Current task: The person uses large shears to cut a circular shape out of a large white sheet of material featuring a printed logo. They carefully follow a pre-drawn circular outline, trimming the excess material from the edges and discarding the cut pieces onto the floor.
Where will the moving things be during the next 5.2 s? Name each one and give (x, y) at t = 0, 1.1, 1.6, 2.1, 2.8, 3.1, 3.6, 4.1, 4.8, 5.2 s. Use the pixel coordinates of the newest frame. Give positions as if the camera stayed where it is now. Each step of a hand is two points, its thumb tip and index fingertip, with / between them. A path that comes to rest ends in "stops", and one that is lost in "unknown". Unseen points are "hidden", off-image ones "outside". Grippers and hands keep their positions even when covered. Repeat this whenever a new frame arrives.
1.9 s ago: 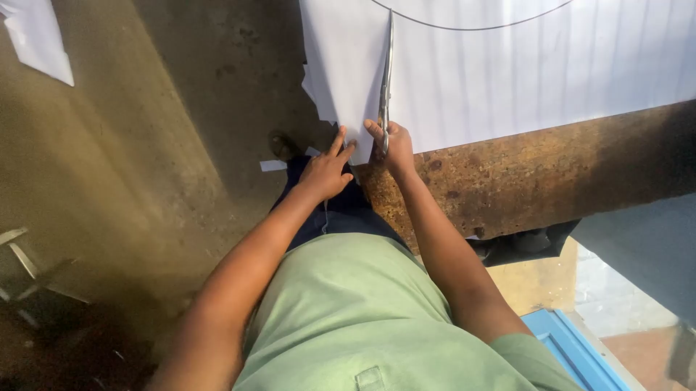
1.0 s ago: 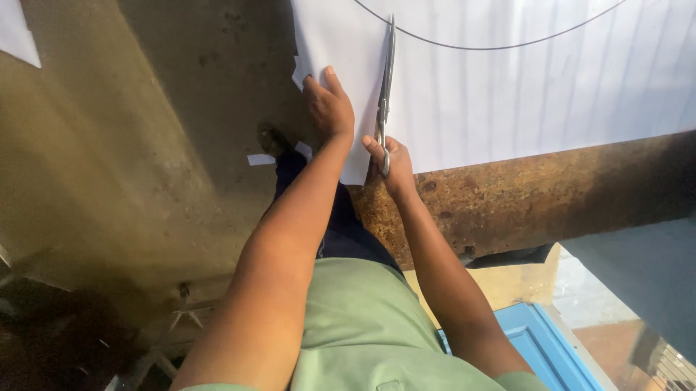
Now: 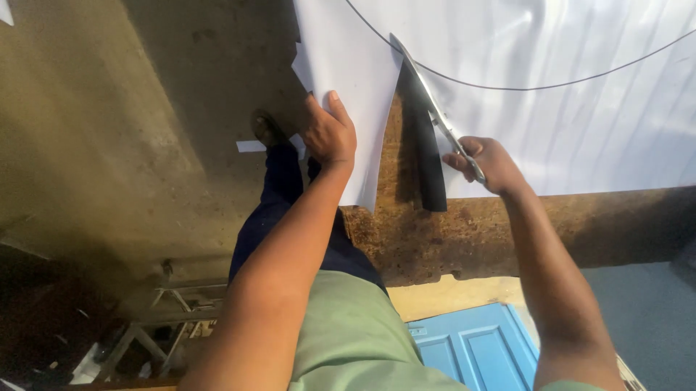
large metal shears: (437, 113) (445, 95) (444, 94) (426, 82) (406, 69) (404, 69) (401, 62) (386, 52) (359, 32) (359, 31)
white sheet with printed logo: (522, 71) (528, 32) (521, 32) (518, 22) (515, 6) (516, 0) outside outside outside outside
left hand: (332, 93)/(314, 97) (335, 93)/(314, 97) (334, 95)/(315, 98) (335, 95)/(317, 97) (336, 93)/(319, 96) (338, 94)/(319, 96) (339, 94)/(320, 96) (340, 95)/(322, 96) (340, 94)/(326, 95) (340, 96)/(333, 98)
right hand: (443, 156)/(457, 164) (455, 132)/(474, 139) (456, 132)/(478, 138) (433, 126)/(455, 127) (406, 115)/(431, 118) (411, 109)/(429, 117) (411, 105)/(424, 113) (385, 95)/(402, 106) (356, 81)/(375, 93) (354, 78)/(375, 94)

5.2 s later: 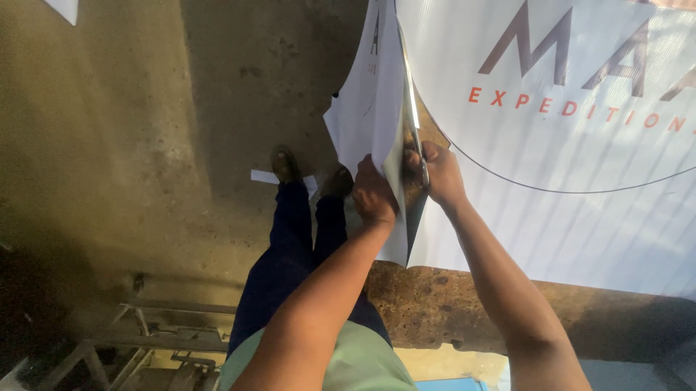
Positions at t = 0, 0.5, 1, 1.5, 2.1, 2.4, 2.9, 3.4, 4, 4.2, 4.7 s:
large metal shears: (414, 115) (411, 111) (410, 111) (406, 115) (400, 86) (396, 83) (393, 69) (390, 48) (384, 38) (383, 25) (378, 9)
white sheet with printed logo: (555, 76) (578, 77) (588, 54) (576, 62) (579, 54) (578, 54) (579, 63) (579, 65) (576, 81) (574, 71) (563, 86)
white sheet offcut: (367, 114) (368, 124) (372, 97) (369, 98) (365, 92) (362, 91) (362, 93) (360, 90) (360, 89) (358, 80) (357, 71)
left hand: (388, 163)/(378, 162) (373, 156)/(369, 162) (378, 179)/(365, 183) (375, 180)/(360, 182) (360, 175)/(362, 180) (354, 176)/(362, 172) (355, 188)/(361, 173) (344, 191)/(352, 177) (339, 198)/(346, 187) (342, 189)/(347, 176) (342, 197)/(346, 186)
right hand: (403, 151)/(416, 166) (409, 148)/(411, 152) (398, 150)/(407, 157) (391, 153)/(401, 165) (384, 122)/(396, 139) (374, 119)/(390, 136) (369, 107)/(387, 128) (359, 80)/(375, 105) (356, 65)/(372, 94) (354, 50)/(370, 81) (346, 36)/(362, 71)

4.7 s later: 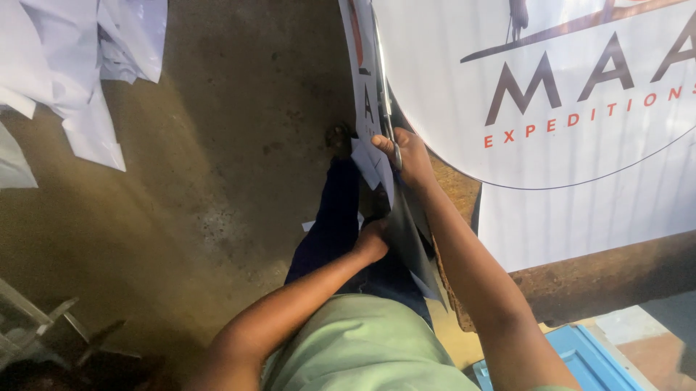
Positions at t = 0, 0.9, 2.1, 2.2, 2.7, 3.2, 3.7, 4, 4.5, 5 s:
large metal shears: (386, 103) (373, 67) (369, 60) (369, 54) (368, 45) (363, 36) (359, 36) (355, 33) (355, 15) outside
white sheet with printed logo: (560, 76) (581, 58) (556, 68) (558, 66) (569, 53) (565, 22) (559, 37) (561, 31) (558, 38) (551, 48)
white sheet offcut: (370, 125) (370, 160) (344, 14) (349, 8) outside outside outside outside outside outside
left hand: (399, 234)/(397, 222) (396, 230)/(391, 225) (355, 68)/(320, 14) (352, 47)/outside (329, 17)/(332, 21) (333, 17)/(336, 19) (332, 16)/(334, 20) (341, 11)/(337, 13) (336, 19)/(328, 25) (331, 28)/(329, 30)
right hand: (370, 135)/(389, 150) (356, 96)/(370, 120) (347, 97)/(363, 119) (350, 94)/(370, 119) (345, 88)/(360, 108) (336, 76)/(353, 96) (336, 74)/(349, 96) (329, 69)/(343, 94) (328, 52)/(342, 79) (320, 17)/(334, 54)

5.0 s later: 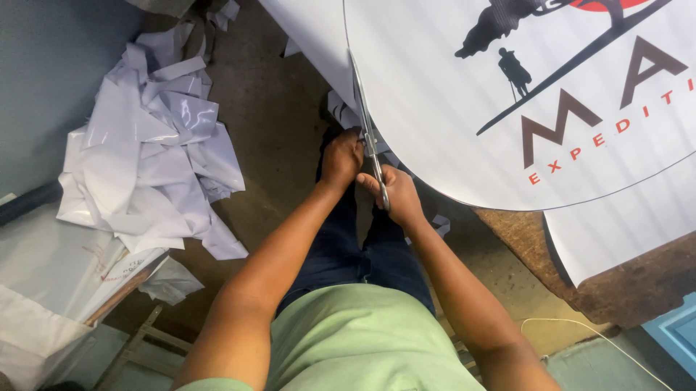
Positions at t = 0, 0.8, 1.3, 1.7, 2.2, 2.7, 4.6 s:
large metal shears: (368, 133) (362, 121) (356, 109) (363, 68) (367, 35) outside (463, 250)
white sheet with printed logo: (571, 76) (568, 72) (566, 64) (575, 45) (592, 21) (587, 8) (606, 55)
white sheet offcut: (322, 46) (319, 40) (315, 28) (308, 19) (310, 13) outside outside
left hand: (362, 142)/(360, 141) (358, 141)/(361, 139) (359, 147)/(361, 142) (362, 143)/(363, 134) (357, 149)/(363, 138) (362, 146)/(365, 143) outside
right hand: (356, 175)/(375, 191) (351, 159)/(368, 176) (341, 145)/(354, 160) (353, 116)/(377, 133) (363, 88)/(390, 99) (338, 52)/(369, 61) (448, 274)/(459, 284)

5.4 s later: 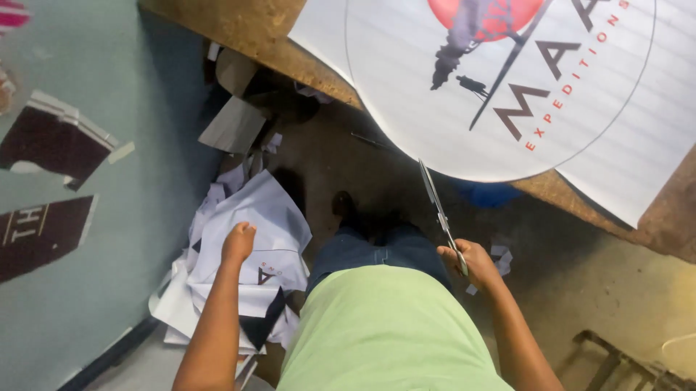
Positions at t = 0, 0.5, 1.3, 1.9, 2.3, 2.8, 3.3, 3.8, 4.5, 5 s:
large metal shears: (442, 217) (507, 211) (509, 179) (504, 182) (506, 183) (509, 182) (514, 181) (520, 183) (535, 176) (543, 175)
white sheet with printed logo: (517, 49) (517, 49) (517, 49) (524, 24) (523, 25) (535, 29) stops
left hand: (260, 224)/(251, 222) (386, 169)/(383, 159) (454, 144)/(456, 141) (441, 118)/(453, 96) (438, 120)/(449, 96) (460, 148)/(465, 93) (461, 158)/(458, 95) stops
right hand: (436, 248)/(451, 261) (483, 231)/(475, 242) (481, 181)/(471, 193) (479, 184)/(468, 194) (479, 188)/(470, 198) (485, 187)/(478, 196) (490, 188)/(482, 197) (497, 191)/(492, 200) (513, 186)/(509, 195) (520, 189)/(517, 199)

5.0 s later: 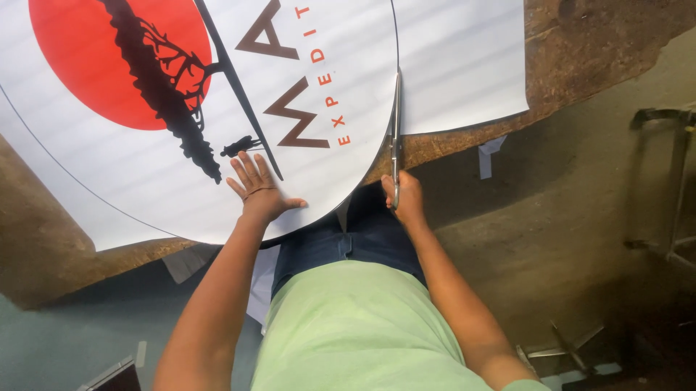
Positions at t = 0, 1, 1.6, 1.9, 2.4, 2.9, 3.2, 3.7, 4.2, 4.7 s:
large metal shears: (395, 141) (404, 111) (410, 93) (413, 83) (411, 79) (411, 61) (409, 48) (414, 33) (411, 19) outside
left hand: (310, 205)/(256, 156) (311, 206)/(258, 157) (311, 204)/(259, 156) (311, 204)/(260, 155) (312, 163)/(268, 133) (379, 66)/(295, 41) (383, 65)/(295, 41) (383, 66)/(296, 42) stops
right hand: (384, 179)/(388, 191) (397, 152)/(402, 164) (407, 136)/(414, 146) (410, 124)/(418, 135) (410, 119)/(417, 130) (411, 105)/(419, 118) (410, 93)/(419, 105) (418, 78)/(429, 89) (418, 61)/(430, 73) (419, 41)/(433, 52)

